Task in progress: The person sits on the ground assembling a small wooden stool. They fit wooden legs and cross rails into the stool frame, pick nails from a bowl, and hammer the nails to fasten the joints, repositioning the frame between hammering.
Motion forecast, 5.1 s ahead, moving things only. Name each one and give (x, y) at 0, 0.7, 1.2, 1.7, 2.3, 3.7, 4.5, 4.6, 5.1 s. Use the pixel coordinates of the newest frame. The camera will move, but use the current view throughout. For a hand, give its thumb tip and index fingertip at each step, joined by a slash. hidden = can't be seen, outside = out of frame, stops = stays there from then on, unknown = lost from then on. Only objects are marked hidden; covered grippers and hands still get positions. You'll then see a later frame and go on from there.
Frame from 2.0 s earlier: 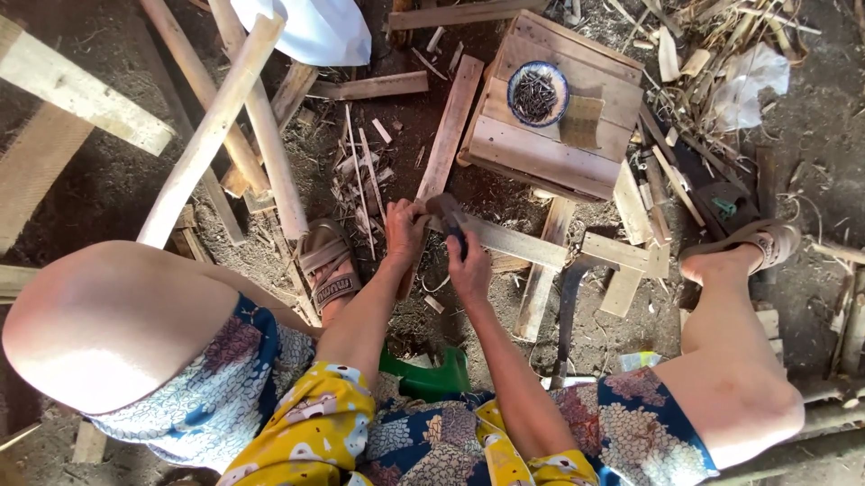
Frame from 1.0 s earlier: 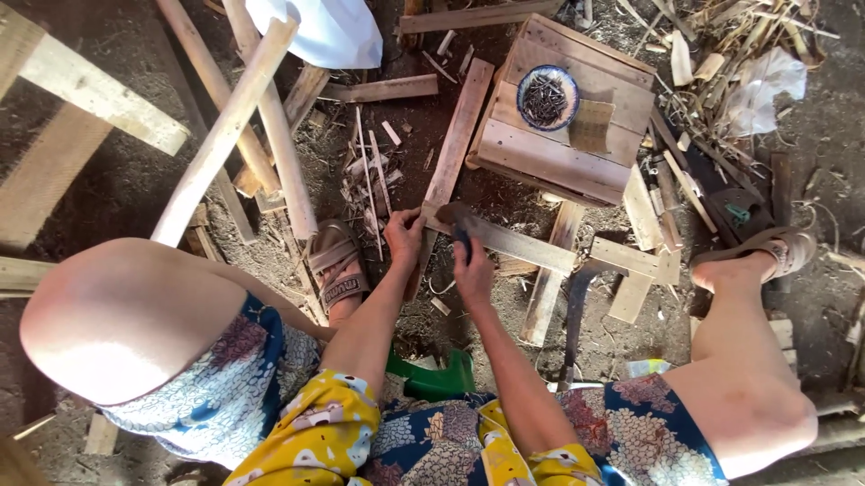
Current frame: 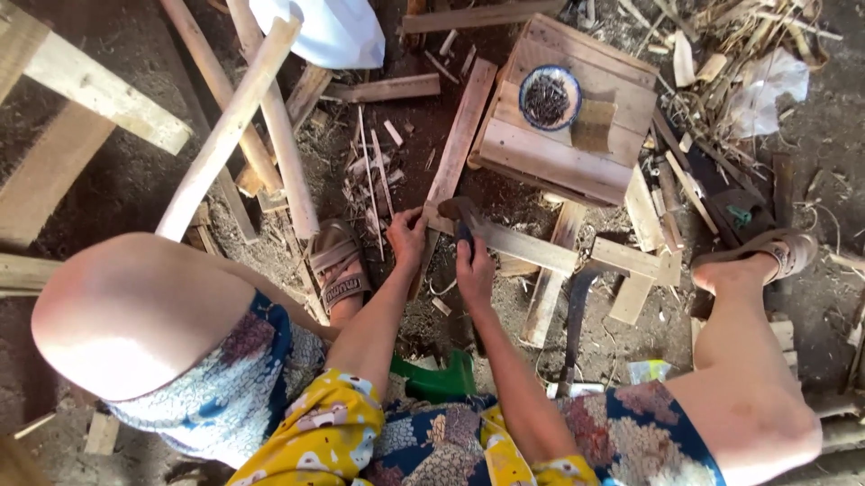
claw hammer: (465, 231) hidden (446, 236) (473, 253) (644, 299) (817, 416) stops
wooden leg frame with cross rail: (507, 240) (507, 241) (503, 243) (506, 242) (508, 242) (522, 246) (549, 252) stops
left hand: (425, 216)/(420, 209) (424, 217)/(419, 209) (422, 217)/(418, 210) (422, 216)/(418, 209) (432, 219)/(417, 205) (427, 252)/(413, 219) (468, 146)/(464, 136) (483, 121)/(471, 118) (534, 116)/(537, 92)
right hand: (463, 240)/(462, 242) (459, 240)/(461, 237) (457, 243)/(460, 240) (456, 243)/(457, 249) (606, 296)/(612, 305) (520, 291)/(548, 273) (525, 292)/(556, 281) (535, 291)/(565, 282) (585, 287)/(604, 283)

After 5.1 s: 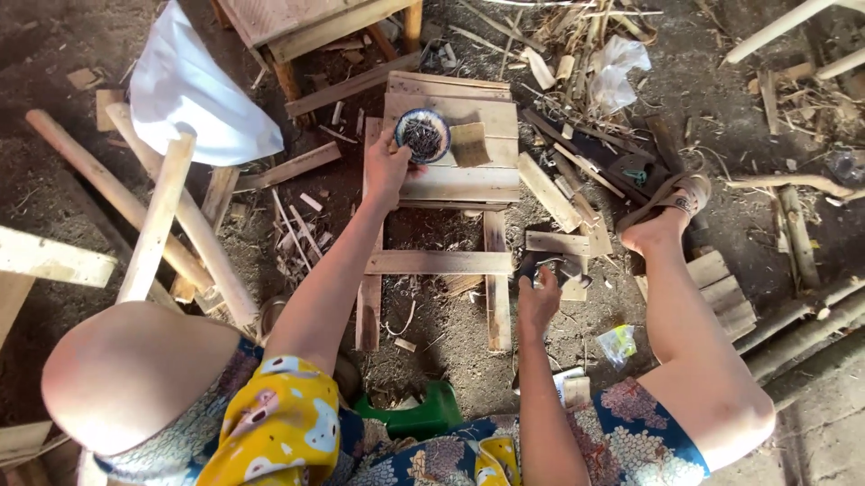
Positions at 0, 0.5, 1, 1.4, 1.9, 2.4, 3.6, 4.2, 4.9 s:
blue-rimmed bowl of nails: (422, 136) (532, 214) (566, 260) (570, 272) (571, 272) (570, 270) stops
left hand: (405, 150)/(402, 129) (506, 223)/(507, 180) (535, 270)/(543, 218) (541, 281)/(552, 227) (542, 283)/(552, 229) (541, 283)/(548, 227) (535, 279)/(544, 227) (540, 291)/(546, 236) (535, 289)/(541, 232)
right hand: (524, 280)/(541, 269) (604, 261)/(609, 250) (605, 262)/(606, 254) (589, 252)/(588, 253) (606, 251)/(611, 252) (567, 259)/(587, 252) (575, 251)/(581, 247) (573, 254)/(581, 246) (566, 267)/(576, 243)

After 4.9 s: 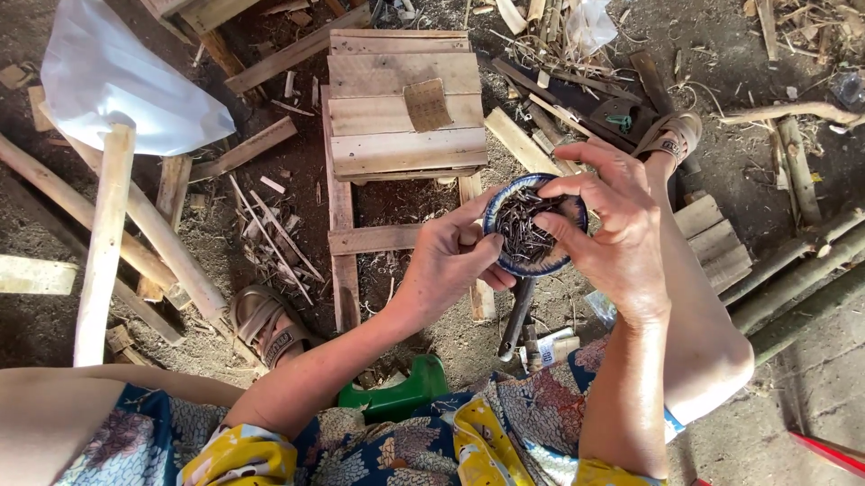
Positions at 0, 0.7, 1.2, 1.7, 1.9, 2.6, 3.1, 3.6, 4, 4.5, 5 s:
blue-rimmed bowl of nails: (532, 225) (538, 230) (537, 226) (538, 228) (535, 226) (530, 224) (521, 217) (491, 180) (460, 157) (511, 200) (518, 210)
small metal nails: hidden hidden hidden hidden hidden hidden (590, 190) (561, 200) (529, 200) hidden hidden
left hand: (501, 247)/(506, 185) (506, 251)/(515, 190) (505, 248)/(509, 184) (503, 252)/(509, 187) (503, 251)/(507, 184) (500, 249)/(505, 185) (489, 231)/(492, 182) (461, 196)/(459, 154) (435, 179)/(428, 137) (477, 215)/(483, 162) (485, 228)/(492, 169)
right hand: (534, 221)/(541, 193) (518, 238)/(540, 199) (520, 257)/(535, 202) (542, 226)/(552, 206) (553, 242)/(561, 226) (546, 236)/(547, 236) (597, 181)/(591, 183) (583, 174)/(578, 171) (542, 176)/(541, 180) (577, 176)/(569, 178) (549, 196)/(514, 177)

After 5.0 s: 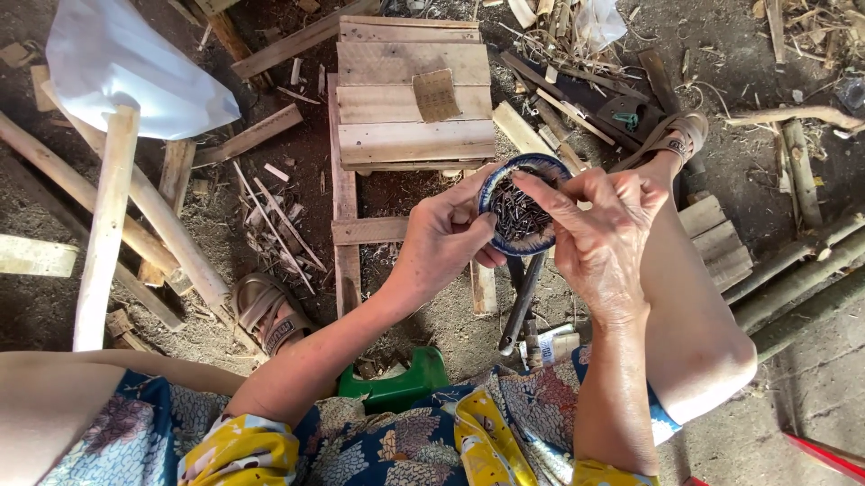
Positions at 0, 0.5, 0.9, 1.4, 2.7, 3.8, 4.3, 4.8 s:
left hand: (493, 222)/(502, 161) (496, 227)/(502, 165) (497, 231)/(505, 169) (498, 230)/(503, 166) (501, 235)/(506, 172) (506, 238)/(515, 181) (502, 238)/(510, 175) (496, 233)/(499, 168)
right hand: (560, 190)/(526, 170) (564, 205)/(526, 191) (553, 196)/(508, 192) (555, 214)/(508, 221) (577, 217)/(530, 219) (544, 209)/(540, 205) (547, 209)/(554, 204) (545, 216)/(552, 220)

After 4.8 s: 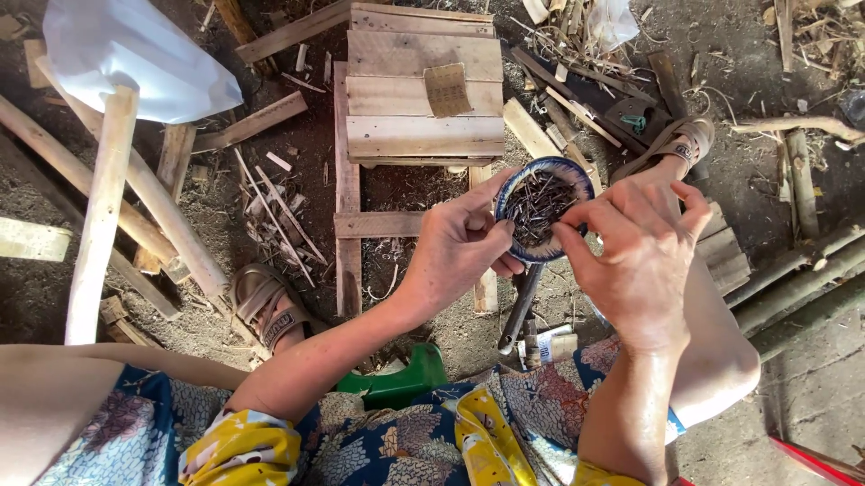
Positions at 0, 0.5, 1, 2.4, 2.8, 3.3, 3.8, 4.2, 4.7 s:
blue-rimmed bowl of nails: (543, 209) (539, 205) (538, 208) (529, 207) (490, 169) (388, 108) (393, 102) (387, 82) (370, 77)
small metal nails: hidden (578, 220) (574, 191) (577, 196) (582, 188) (534, 175) (538, 200) hidden hidden
left hand: (511, 233)/(517, 166) (506, 227)/(513, 167) (503, 225)/(511, 168) (496, 225)/(501, 166) (463, 183)/(457, 137) (372, 128)/(362, 99) (376, 119)/(368, 98) (371, 102)/(365, 80) (267, 175)/(268, 167)
right hand: (560, 217)/(568, 222) (570, 232)/(582, 211) (575, 195)/(582, 179) (576, 195)/(580, 194) (593, 179)/(595, 176) (546, 169)/(548, 178) (570, 182)/(565, 192) (523, 214)/(520, 219) (502, 226)/(497, 232)

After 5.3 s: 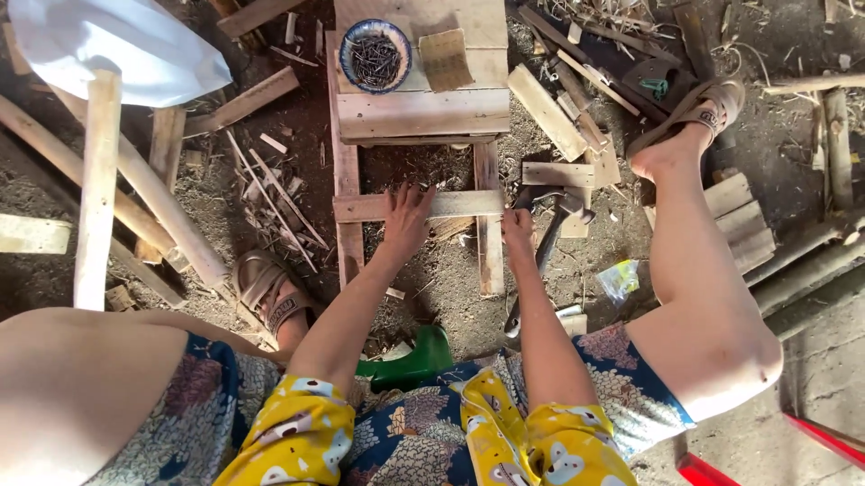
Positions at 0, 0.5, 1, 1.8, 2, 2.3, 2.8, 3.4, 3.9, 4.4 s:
wooden leg frame with cross rail: (422, 205) (416, 202) (381, 209) stops
short flat wood block: (558, 174) (558, 174) (531, 181) (311, 184) (335, 220) (309, 216) (289, 219) (276, 312) (291, 313) (299, 303)
left hand: (427, 224)/(432, 188) (406, 217)/(407, 189) (284, 218)/(281, 209) (309, 205)/(310, 199) (307, 210)/(307, 203) (315, 214)/(313, 207) (303, 219)/(305, 211) (317, 220)/(318, 217) stops
right hand: (505, 208)/(503, 215) (539, 187)/(541, 183) (545, 171)/(548, 165) (460, 167)/(461, 171) (471, 172)/(480, 164) (426, 185)/(426, 165) (420, 193)/(415, 192) (373, 249)/(370, 259) stops

